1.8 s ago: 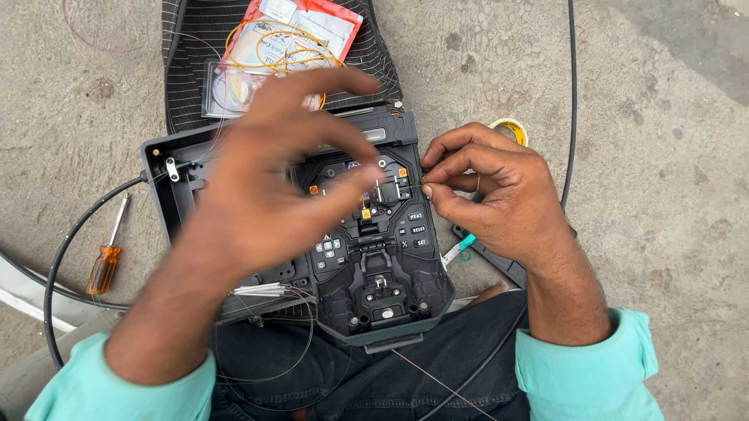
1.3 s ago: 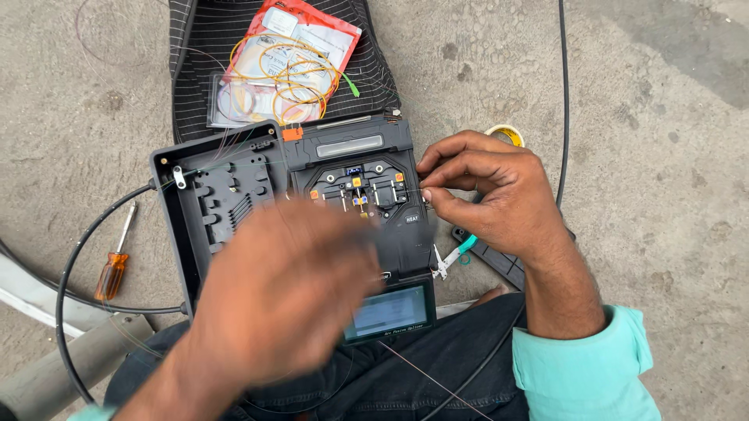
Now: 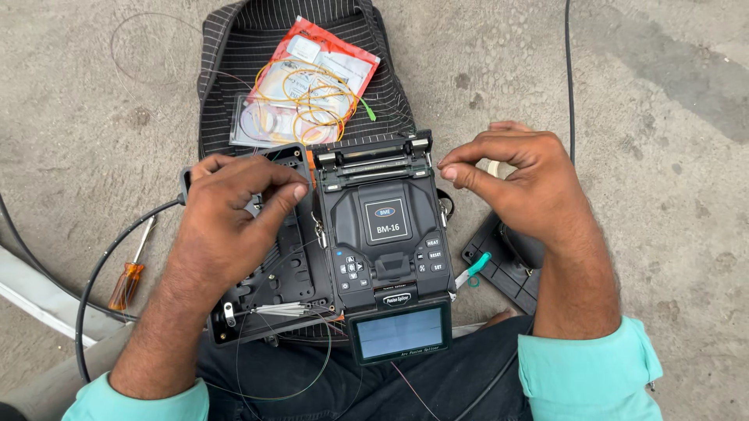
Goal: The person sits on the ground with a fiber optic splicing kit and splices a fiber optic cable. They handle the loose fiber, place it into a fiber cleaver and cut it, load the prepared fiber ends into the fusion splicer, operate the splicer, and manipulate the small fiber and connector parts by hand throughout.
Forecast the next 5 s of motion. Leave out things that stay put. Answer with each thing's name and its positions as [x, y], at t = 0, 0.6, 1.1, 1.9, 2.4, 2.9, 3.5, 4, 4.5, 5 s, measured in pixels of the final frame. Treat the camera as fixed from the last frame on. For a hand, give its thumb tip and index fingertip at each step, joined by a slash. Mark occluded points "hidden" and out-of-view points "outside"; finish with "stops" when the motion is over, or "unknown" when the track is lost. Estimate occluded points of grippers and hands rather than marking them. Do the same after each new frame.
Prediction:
black fusion splicer with hinged cover: [386, 234] [386, 234] [386, 234] [386, 234] [386, 234] [386, 234] [380, 218] [408, 262] [395, 262] [395, 262]
thin pink optical fiber: [415, 392] [415, 392] [415, 392] [415, 392] [415, 392] [415, 392] [415, 392] [415, 392] [415, 392] outside
left hand: [297, 193]/[296, 187] [293, 165]/[293, 158] [291, 168]/[287, 144] outside outside outside [391, 213]/[365, 159] [419, 316]/[413, 285] [405, 223]/[397, 195] outside
right hand: [448, 177]/[448, 163] [459, 136]/[447, 131] [439, 142]/[435, 134] [571, 379]/[558, 365] outside [583, 412]/[603, 376] [463, 206]/[458, 167] [437, 216]/[437, 194] [534, 155]/[521, 153] outside/[591, 374]

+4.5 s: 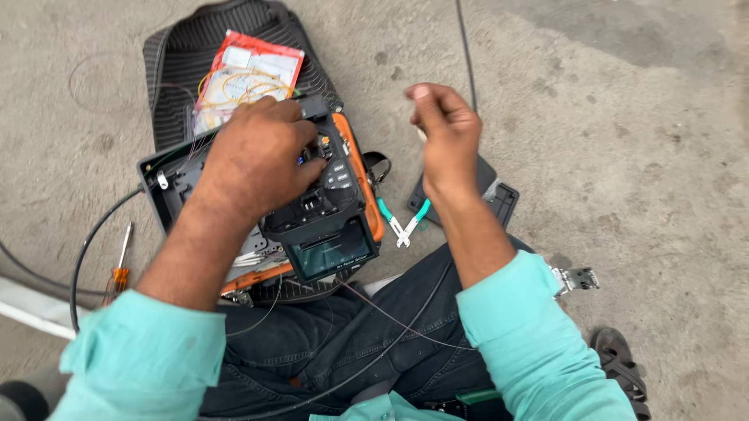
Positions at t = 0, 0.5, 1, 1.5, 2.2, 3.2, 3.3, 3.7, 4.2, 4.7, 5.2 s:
green-handled black fiber stripper: [456, 405] [456, 405] [452, 412] [498, 362] [489, 360] [483, 363] [484, 362] [489, 366] [492, 368] [497, 362] [569, 366]
thin pink optical fiber: [407, 327] [434, 340] [461, 352] [460, 346] [458, 351] [456, 351] [458, 351] [458, 349] [461, 352] [462, 359] [468, 359]
left hand: [322, 164]/[310, 142] [447, 248]/[447, 228] [456, 385]/[459, 351] [458, 362]/[457, 349] [458, 369]/[457, 355] [456, 367]/[454, 355] [457, 367]/[456, 355] [457, 370]/[452, 355] [465, 371]/[459, 364] [467, 377]/[447, 384] [470, 377]/[461, 374]
right hand: [410, 87]/[402, 88] [456, 247]/[447, 220] outside/[451, 400] [481, 383]/[473, 357] [471, 379]/[462, 351] [465, 380]/[462, 362] [464, 375]/[465, 363] [469, 364]/[472, 357] [469, 368]/[473, 359] [477, 356]/[480, 346] [494, 376]/[536, 356]

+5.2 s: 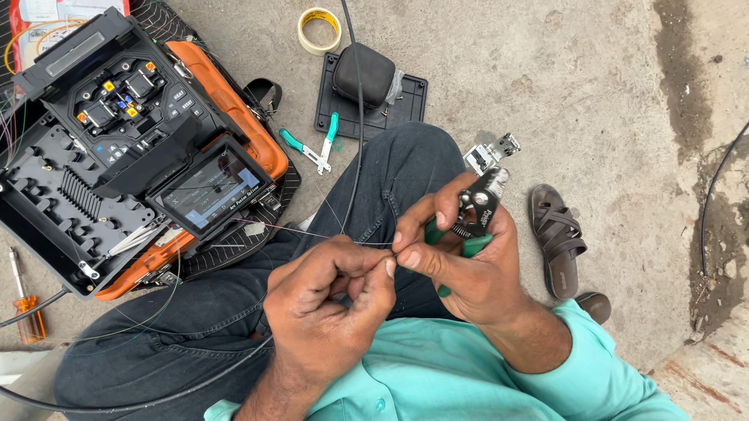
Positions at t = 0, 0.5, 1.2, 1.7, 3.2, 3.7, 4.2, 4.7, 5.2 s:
silver fiber cleaver: [489, 154] [489, 154] [486, 155] [530, 147] [422, 204] [419, 205] [417, 202] [415, 205] [426, 195]
green-handled black fiber stripper: [473, 219] [539, 250] [438, 305] stops
thin pink optical fiber: [392, 250] [389, 250] [378, 237] [407, 230] [396, 230] [395, 228] [402, 226] [386, 229] hidden
left hand: [388, 264]/[377, 265] [384, 265]/[378, 256] [370, 242]/[363, 225] [394, 235]/[392, 219] [404, 246]/[388, 200] [394, 233]/[377, 197] [390, 236]/[404, 213] [381, 206]/[369, 163] [443, 279]/[426, 201]
right hand: [409, 254]/[444, 221] [458, 256]/[484, 245] [457, 154]/[502, 141] [529, 171]/[533, 108] [432, 224]/[430, 163] [430, 239]/[423, 159] [426, 254]/[422, 160] [423, 256]/[421, 160] [441, 262]/[426, 159]

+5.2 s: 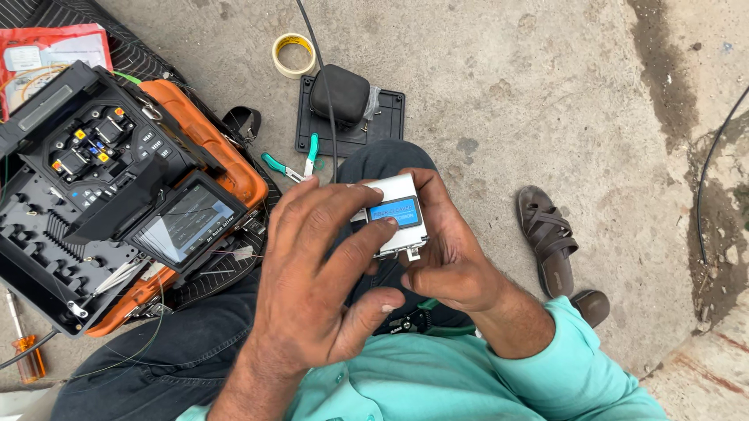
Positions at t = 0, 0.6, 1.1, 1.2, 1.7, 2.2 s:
silver fiber cleaver: [393, 215] [401, 220] [404, 198] [409, 199] [430, 197] [471, 149]
thin pink optical fiber: hidden hidden [370, 226] [387, 223] [394, 237] [308, 173]
left hand: [406, 300]/[387, 223] [407, 265]/[395, 197] [379, 177]/[361, 133] [388, 209]/[367, 158] [381, 241]/[380, 233] [304, 195]/[302, 182]
right hand: [414, 279]/[393, 178] [384, 268]/[390, 168] [392, 256]/[407, 157] [410, 255]/[410, 156] [447, 218]/[417, 153] [434, 145]/[483, 105]

